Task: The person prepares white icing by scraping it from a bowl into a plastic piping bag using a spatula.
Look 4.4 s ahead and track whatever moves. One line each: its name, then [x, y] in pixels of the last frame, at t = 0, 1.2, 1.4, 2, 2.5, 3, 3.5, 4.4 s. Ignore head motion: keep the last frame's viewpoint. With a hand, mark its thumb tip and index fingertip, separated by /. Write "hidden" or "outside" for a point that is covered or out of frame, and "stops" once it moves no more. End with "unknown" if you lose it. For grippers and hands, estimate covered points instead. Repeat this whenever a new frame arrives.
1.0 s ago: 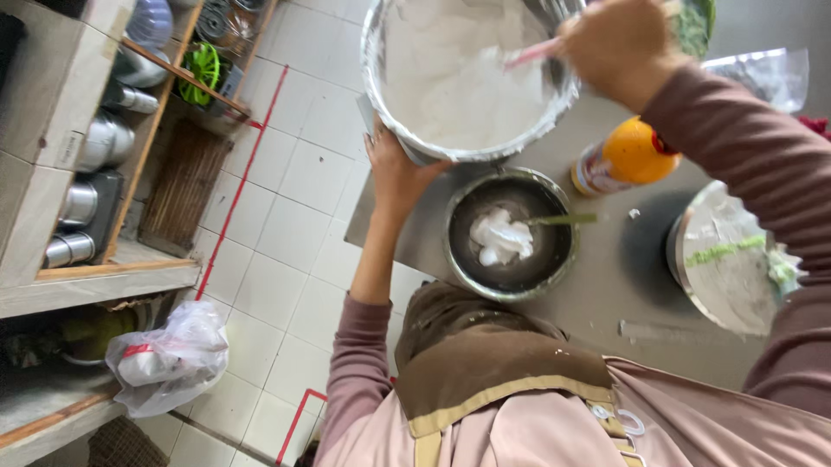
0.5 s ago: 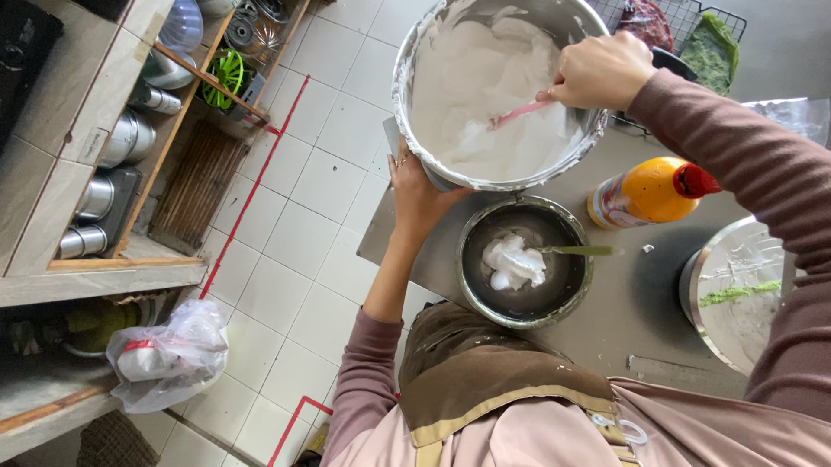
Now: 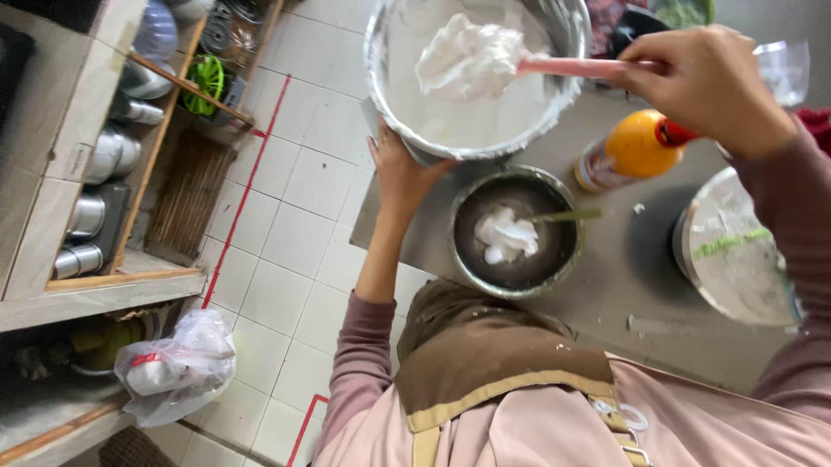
pink spatula: [539, 65] [496, 42] [497, 68] [585, 93] [621, 137] [532, 37] [535, 45] [486, 66]
right hand: [618, 80]/[626, 64] [525, 35]/[550, 37] [527, 54]/[555, 41] [687, 145]/[691, 133] [690, 172]/[703, 167] [576, 36]/[585, 33] [556, 31]/[577, 41] [510, 55]/[525, 52]

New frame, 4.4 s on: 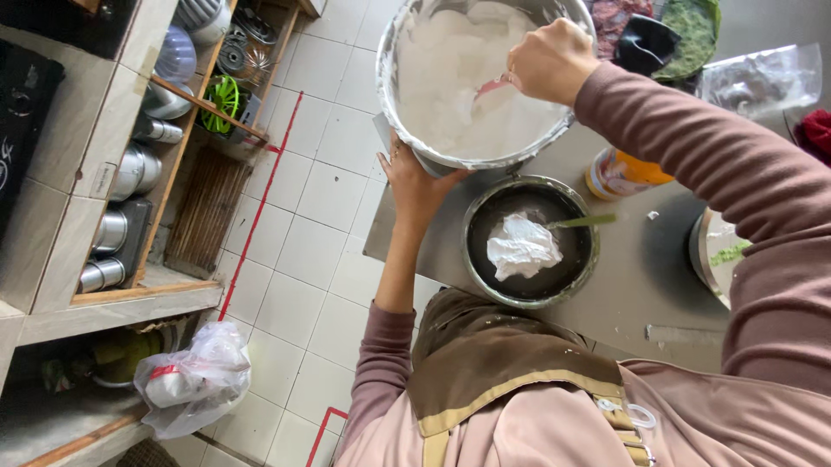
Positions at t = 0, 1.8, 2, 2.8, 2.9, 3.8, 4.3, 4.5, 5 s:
pink spatula: [493, 86] hidden hidden [475, 100] [489, 100] [581, 232] [540, 77] [504, 107] [503, 95]
right hand: [516, 75]/[531, 72] [614, 47]/[618, 40] [531, 27]/[536, 20] [498, 80]/[504, 69] [521, 74]/[528, 63] [657, 245]/[640, 235] [574, 68]/[601, 75] [523, 99]/[546, 86] [550, 86]/[567, 81]

